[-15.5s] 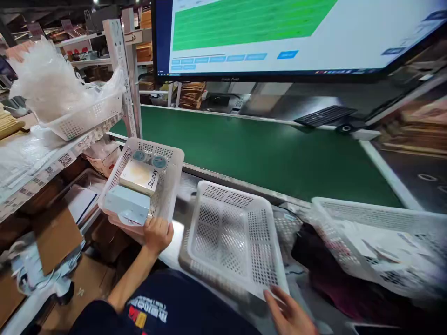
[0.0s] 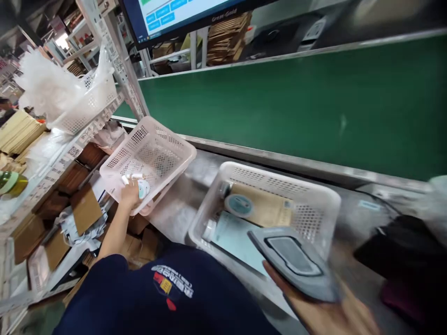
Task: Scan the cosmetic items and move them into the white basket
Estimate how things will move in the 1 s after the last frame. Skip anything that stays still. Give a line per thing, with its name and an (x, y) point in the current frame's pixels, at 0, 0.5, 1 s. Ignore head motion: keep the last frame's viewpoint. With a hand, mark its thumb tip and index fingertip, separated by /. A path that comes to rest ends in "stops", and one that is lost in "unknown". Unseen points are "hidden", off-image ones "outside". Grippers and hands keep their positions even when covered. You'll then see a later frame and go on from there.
gray barcode scanner: hidden (215, 228) (299, 281)
round blue-lidded jar: (142, 189) (202, 185) (249, 229)
left hand: (139, 199)/(138, 180) (193, 194)/(198, 167) (149, 182)/(152, 174)

